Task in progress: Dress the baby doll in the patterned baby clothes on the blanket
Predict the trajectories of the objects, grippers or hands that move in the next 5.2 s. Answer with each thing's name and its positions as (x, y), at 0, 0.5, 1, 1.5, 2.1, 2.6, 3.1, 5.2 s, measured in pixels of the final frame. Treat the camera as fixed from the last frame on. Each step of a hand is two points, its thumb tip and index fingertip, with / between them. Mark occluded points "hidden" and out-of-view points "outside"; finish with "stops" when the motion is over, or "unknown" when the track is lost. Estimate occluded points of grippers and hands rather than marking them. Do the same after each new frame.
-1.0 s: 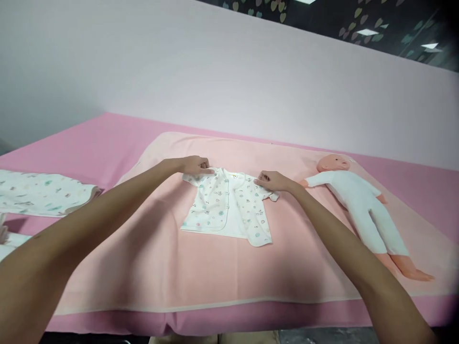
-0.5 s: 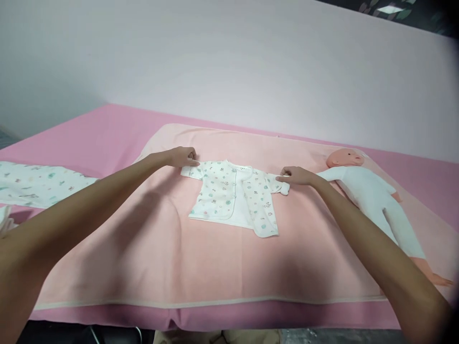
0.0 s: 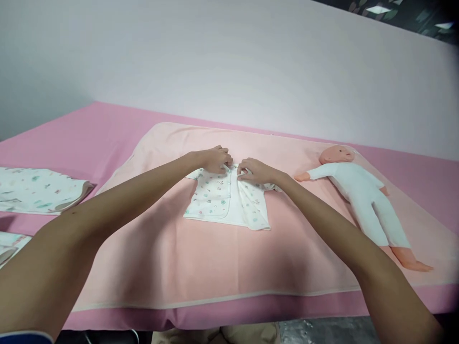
white baby shirt with green print: (229, 198) (228, 192) (227, 190) (227, 192) (227, 190) (236, 188) (294, 246) (149, 198)
left hand: (225, 172)/(228, 170) (220, 175)/(222, 168) (219, 182)/(226, 169) (223, 181)/(225, 162) (218, 157)/(210, 157) (239, 142)/(221, 150) unknown
right hand: (238, 178)/(240, 177) (237, 223)/(239, 213) (230, 211)/(244, 216) (233, 199)/(240, 207) (252, 161)/(263, 165) (273, 153)/(291, 166) unknown

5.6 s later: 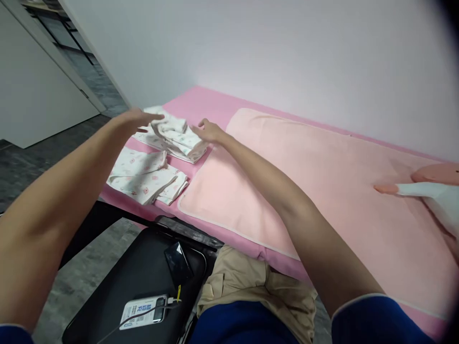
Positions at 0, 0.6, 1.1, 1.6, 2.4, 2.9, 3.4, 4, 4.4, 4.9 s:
white baby shirt with green print: (178, 136) (168, 137) (163, 131) stops
white baby shirt with pink print: (138, 172) (138, 172) (129, 168) (409, 310) (312, 187) (308, 187) (308, 185) (300, 178) (304, 173) (299, 173)
left hand: (173, 109)/(158, 115) (161, 133)/(151, 123) (132, 148)/(107, 150) outside (295, 151)/(279, 149) (273, 139)/(262, 141) (261, 141)/(250, 139) (258, 132)/(251, 128) (307, 161)/(293, 161) (303, 164)/(295, 161)
right hand: (186, 128)/(195, 128) (197, 185)/(182, 166) (294, 270)/(278, 259) (456, 312)/outside (368, 165)/(377, 175) (377, 165)/(377, 176) (377, 184)/(384, 187) (364, 180)/(366, 174) (297, 180)/(298, 177) (294, 183)/(297, 186)

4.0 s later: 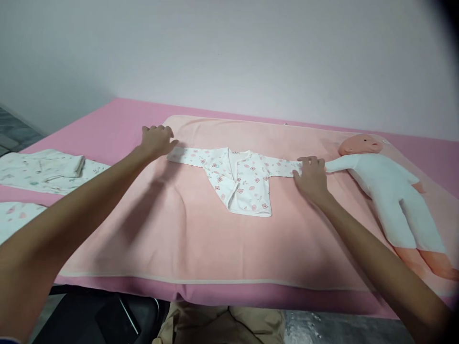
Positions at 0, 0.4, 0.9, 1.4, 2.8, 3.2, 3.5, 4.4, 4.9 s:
white baby shirt with pink print: (241, 180) (238, 175) (229, 178) (230, 178) (232, 179) (235, 180) (232, 177) (235, 185) (235, 185)
left hand: (182, 141)/(175, 139) (240, 162)/(227, 165) (236, 166)/(229, 165) (233, 160)/(226, 161) (249, 166)/(241, 161) (272, 151)/(267, 159) (274, 175)/(269, 161) (256, 326)/(263, 295) outside
right hand: (294, 169)/(296, 163) (226, 188)/(228, 183) (221, 192)/(227, 194) (227, 201)/(236, 203) (237, 204)/(241, 202) (307, 191)/(310, 198) (286, 213)/(280, 195) outside (135, 335)/(141, 328)

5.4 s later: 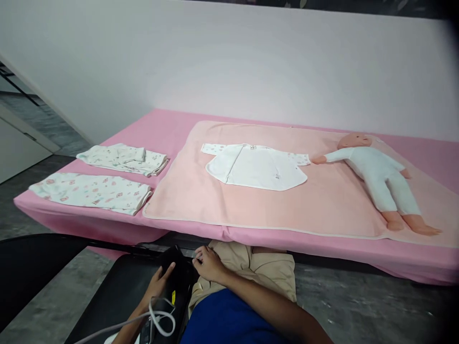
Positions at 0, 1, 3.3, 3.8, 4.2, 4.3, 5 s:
black smartphone: (174, 268) (215, 261) (232, 262) (232, 262) (232, 261) (231, 261) (213, 258)
left hand: (178, 261)/(175, 266) (202, 242)/(215, 242) unknown
right hand: (193, 262)/(192, 255) (209, 282)/(214, 244) (241, 254)/(235, 245) (236, 242)/(233, 243) (236, 242)/(233, 243) (235, 242)/(233, 243) (238, 244)/(235, 247)

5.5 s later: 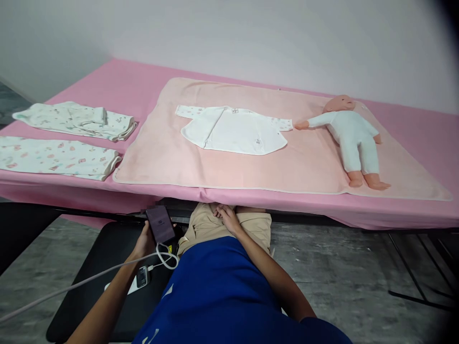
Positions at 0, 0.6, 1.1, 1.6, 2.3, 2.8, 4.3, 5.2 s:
black smartphone: (161, 225) (182, 215) (205, 220) (207, 220) (206, 221) (206, 220) (210, 217) (210, 217)
left hand: (151, 220)/(167, 216) (174, 204)/(187, 202) (200, 213)/(203, 204) (203, 220)/(206, 206) (203, 221)/(202, 205) (204, 222)/(205, 207) (206, 227)/(203, 203) (210, 227)/(206, 204)
right hand: (217, 207)/(216, 210) (207, 210)/(208, 207) (207, 207)/(206, 204) (210, 204)/(207, 202) (209, 202)/(207, 198) (208, 202)/(207, 196) (211, 227)/(210, 205) (209, 226)/(211, 206)

